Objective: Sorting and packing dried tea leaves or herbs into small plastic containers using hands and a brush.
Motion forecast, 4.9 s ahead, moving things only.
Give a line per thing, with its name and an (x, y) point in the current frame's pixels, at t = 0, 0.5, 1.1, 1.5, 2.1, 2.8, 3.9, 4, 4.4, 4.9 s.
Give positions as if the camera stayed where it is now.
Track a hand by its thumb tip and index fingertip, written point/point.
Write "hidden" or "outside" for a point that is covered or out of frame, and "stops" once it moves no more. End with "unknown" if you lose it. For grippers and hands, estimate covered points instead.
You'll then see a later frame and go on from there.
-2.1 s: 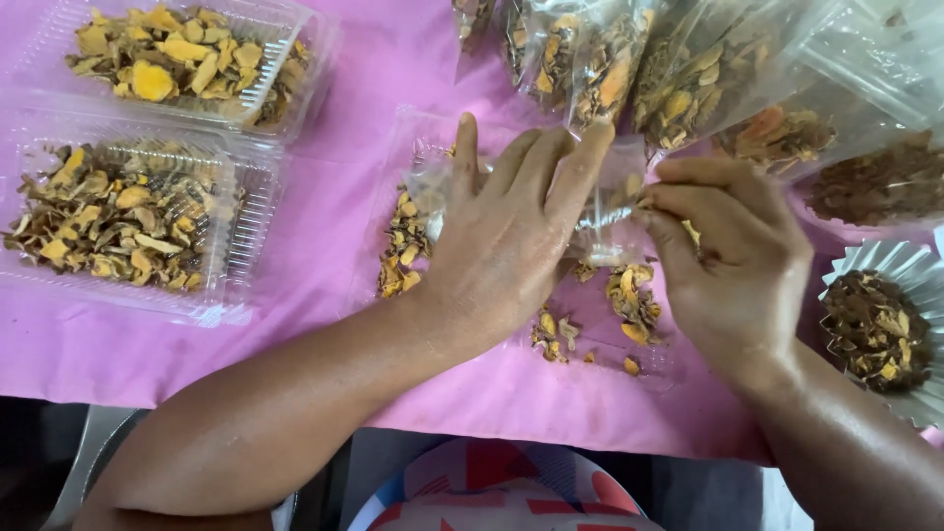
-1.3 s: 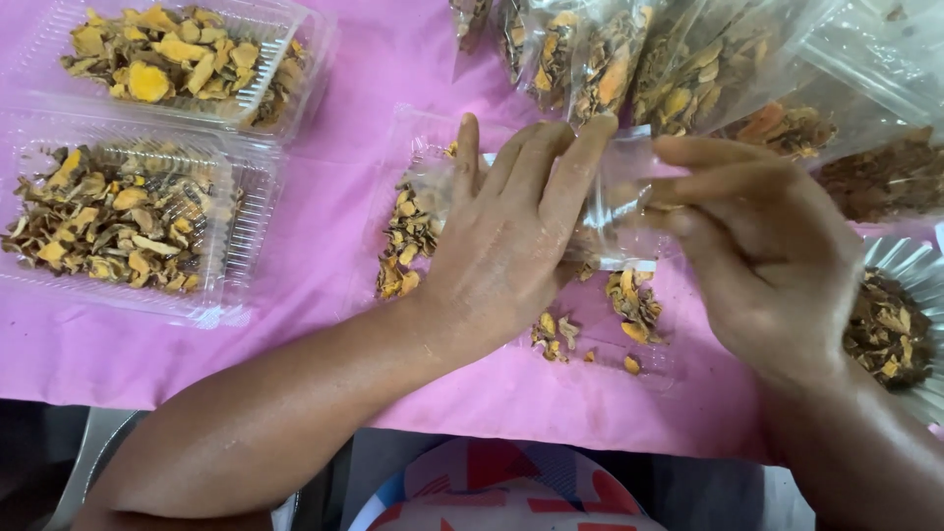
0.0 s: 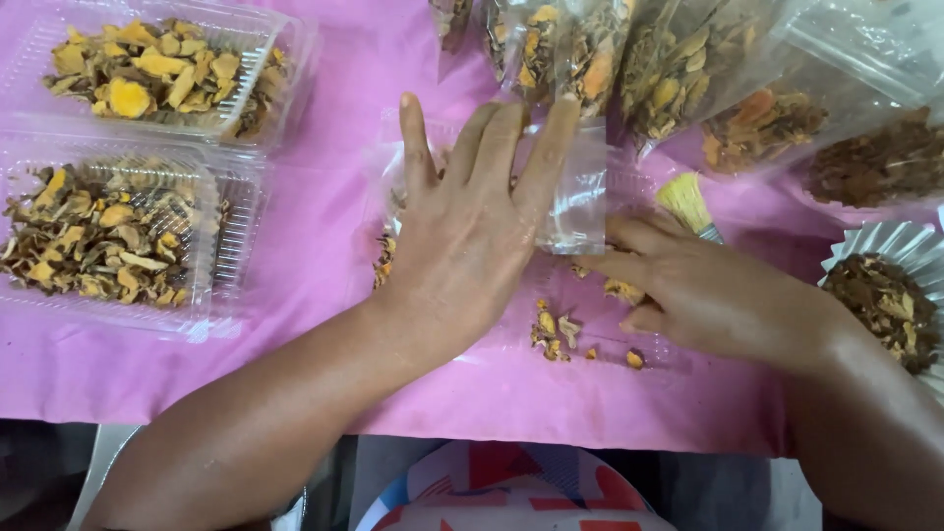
clear zip bag of dried herbs: (538, 189) (525, 189) (521, 217) (548, 199) (567, 205) (534, 177) (543, 185) (545, 184) (561, 205) (585, 192)
left hand: (491, 202)/(564, 99) (490, 205)/(557, 99) (533, 228)/(585, 142) (514, 231)/(573, 115) (567, 237)/(595, 129) (498, 183)/(545, 82) (517, 216)/(554, 101) (523, 223)/(557, 99) (520, 240)/(581, 121) (574, 255)/(582, 103)
right hand: (627, 319)/(567, 255) (606, 251)/(594, 242) (614, 210)/(622, 196) (638, 223)/(619, 181) (607, 312)/(583, 268) (603, 294)/(570, 246) (587, 279)/(560, 260) (595, 269)/(565, 230) (639, 219)/(647, 193) (663, 201)/(671, 182)

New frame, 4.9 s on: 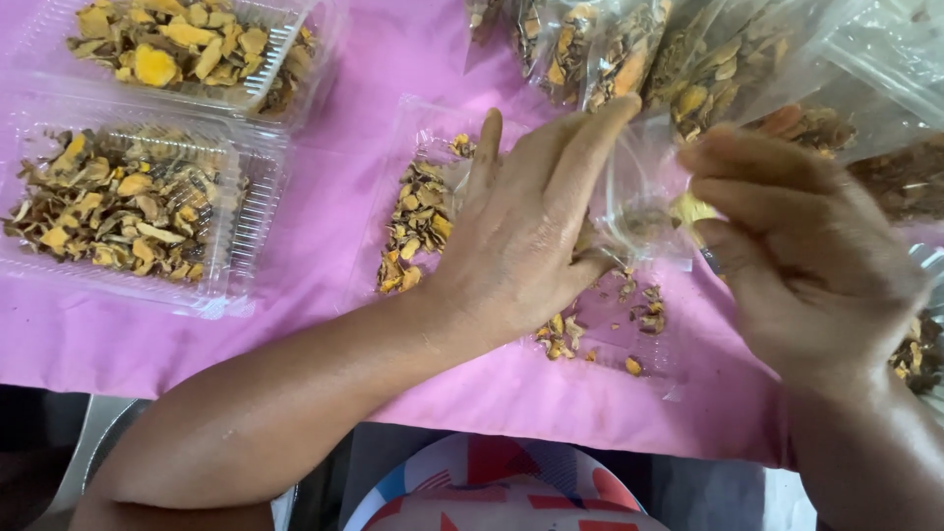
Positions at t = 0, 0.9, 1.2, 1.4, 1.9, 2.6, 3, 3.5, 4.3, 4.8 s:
clear zip bag of dried herbs: (612, 192) (588, 134) (599, 142) (598, 145) (603, 158) (605, 172) (611, 173) (614, 169) (614, 174) (583, 129)
left hand: (592, 255)/(621, 101) (609, 183)/(557, 13) (583, 193)/(566, 31) (566, 207)/(576, 35) (556, 222)/(587, 50) (571, 229)/(602, 63) (567, 225)/(603, 66) (577, 229)/(608, 66) (601, 257)/(596, 85) (657, 208)/(535, 8)
right hand: (695, 204)/(706, 185) (553, 357)/(551, 338) (626, 279)/(604, 274) (648, 301)/(628, 290) (669, 329)/(659, 336) (606, 327)/(547, 286) (595, 303)/(548, 292) (704, 196)/(710, 185) (648, 146)/(644, 132) (696, 345)/(672, 353)

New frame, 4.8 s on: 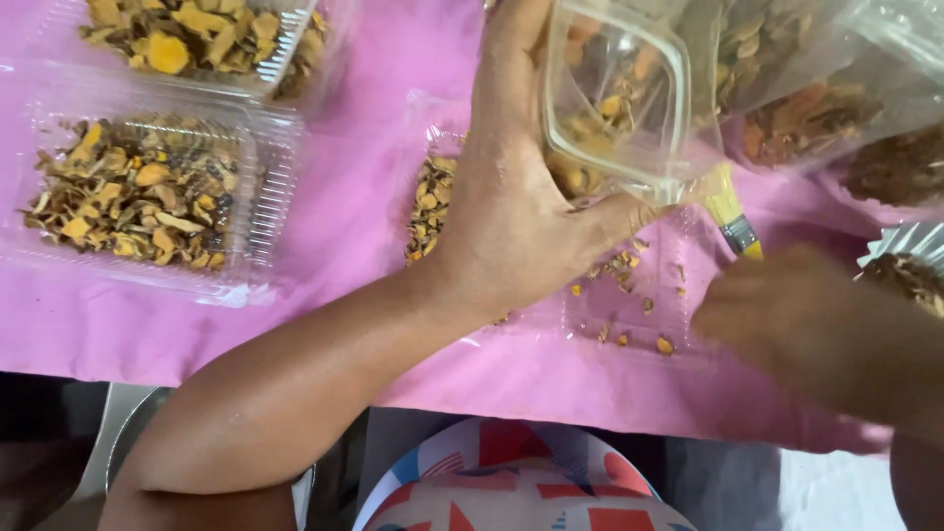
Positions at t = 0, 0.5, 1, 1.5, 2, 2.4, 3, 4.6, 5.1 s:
clear zip bag of dried herbs: (619, 106) (634, 120) (643, 133) (645, 138) (647, 138) (648, 142) (656, 150) stops
left hand: (695, 186)/outside (669, 199)/outside (667, 197)/(608, 7) (660, 198)/(622, 21) (652, 201)/(614, 17) (657, 201)/(625, 23) (658, 212)/(631, 26) (634, 217)/(640, 33) (688, 222)/(635, 29)
right hand: (718, 329)/(692, 337) (700, 334)/(620, 320) (620, 316)/(574, 303) (667, 276)/(651, 281) (656, 317)/(619, 286) (716, 298)/(678, 293) (695, 312)/(644, 299) (655, 269)/(638, 252) (695, 96)/(687, 84)

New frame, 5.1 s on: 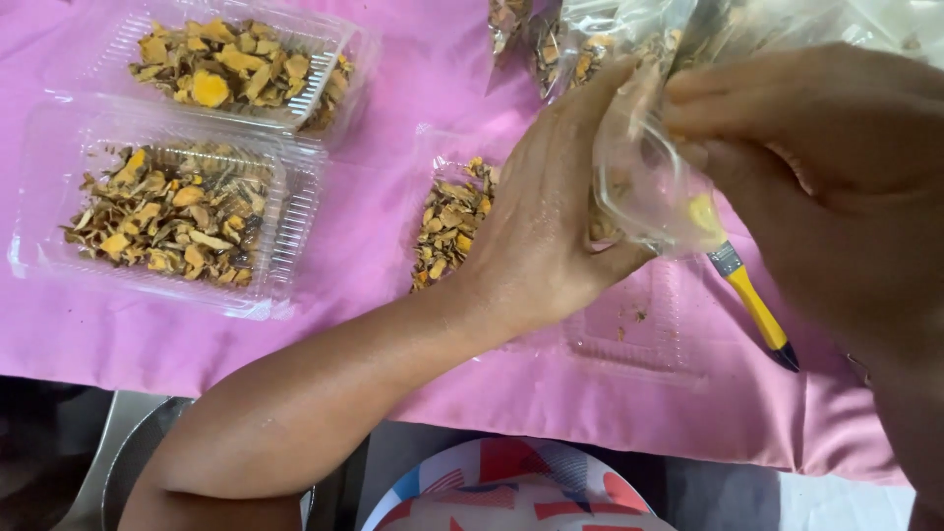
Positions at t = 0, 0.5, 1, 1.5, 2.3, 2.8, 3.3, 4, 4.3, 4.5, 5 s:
clear zip bag of dried herbs: (649, 177) (631, 169) (667, 187) (646, 219) (691, 259) (765, 235) (703, 239) (691, 209) (696, 212) (693, 197) (800, 129)
left hand: (679, 235)/(629, 70) (685, 237)/(597, 59) (649, 191)/(628, 68) (634, 192)/(649, 169) (641, 186)/(652, 176) (783, 186)/(780, 175) (733, 189)/(734, 195) (701, 166)/(713, 160) (705, 162)/(717, 147) (700, 150)/(705, 141) (702, 208)/(706, 154)
right hand: (682, 127)/(675, 116) (668, 191)/(676, 108) (764, 123)/(746, 116) (686, 230)/(656, 257) (756, 191)/(739, 164) (833, 203)/(848, 185) (741, 198)/(761, 216) (774, 176)/(791, 187) (786, 171)/(811, 179) (799, 169)/(819, 162) outside/(934, 133)

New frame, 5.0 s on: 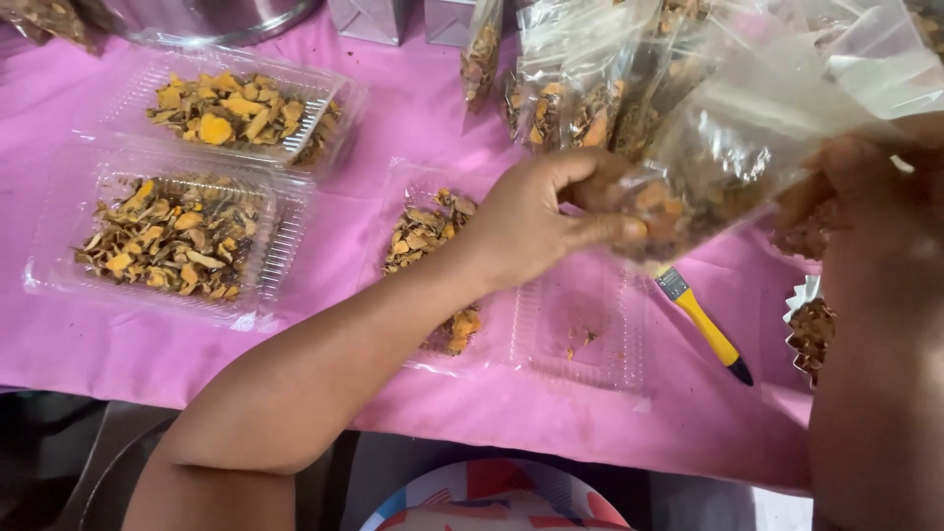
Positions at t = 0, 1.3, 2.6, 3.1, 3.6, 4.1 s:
clear zip bag of dried herbs: (708, 162) (519, 113) (501, 135) stops
open clear clamshell container of herbs: (515, 283) (505, 296) (526, 308) (612, 395) (615, 359) (622, 349)
yellow paintbrush with black tip: (692, 304) hidden (706, 305) (659, 337) (628, 302) (629, 251)
left hand: (633, 228)/(635, 183) (479, 403)/(526, 367) (463, 443)/(534, 412) (545, 491)/(581, 483) (556, 461)/(579, 443) (565, 450)/(588, 432)
right hand: (838, 143)/(820, 165) (578, 80)/(575, 100) (717, 319)/(709, 276) (673, 354)/(656, 318) (663, 321)/(627, 300) (692, 278)/(628, 251)

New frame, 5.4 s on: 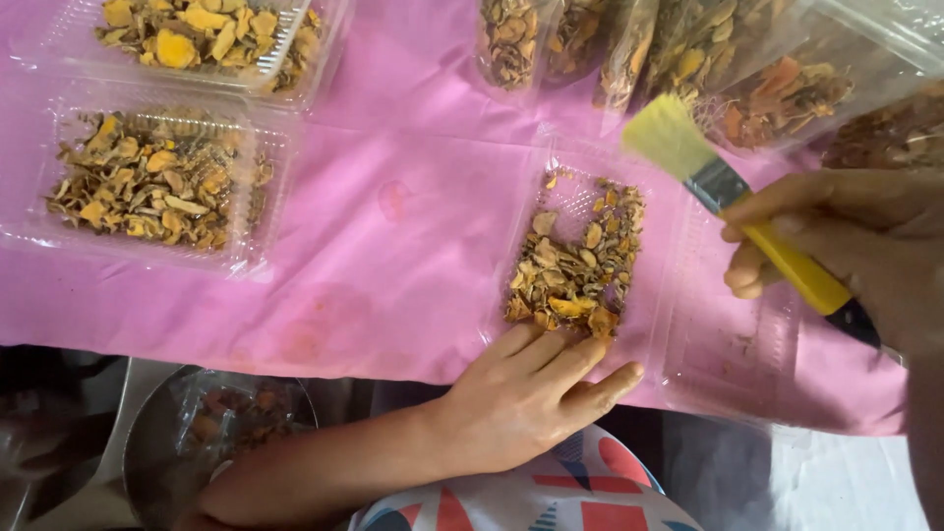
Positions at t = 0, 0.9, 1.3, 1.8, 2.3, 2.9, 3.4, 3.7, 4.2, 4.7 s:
open clear clamshell container of herbs: (653, 277) (666, 281) (665, 277) (666, 269) (671, 265) (674, 271) stops
yellow paintbrush with black tip: (757, 226) (768, 234) (707, 177) (665, 155) (705, 247) (711, 152) (699, 192) (745, 183) (760, 216) (761, 328)
left hand: (602, 382)/(639, 367) (640, 395)/(677, 367) (638, 389)/(676, 366) (630, 378)/(675, 359) (633, 373)/(674, 354) (627, 371)/(674, 355) (617, 399)/(675, 378) (563, 315)/(598, 273) (547, 287)/(552, 301) (577, 236)/(594, 251)
right hand: (778, 228)/(736, 224) (712, 230)/(707, 207) (663, 178)/(654, 167) (619, 171)/(609, 162) (668, 244)/(657, 232) (669, 161)/(655, 164) (655, 199)/(635, 196) (690, 187)/(671, 179) (712, 208)/(694, 205) (720, 325)/(703, 286)

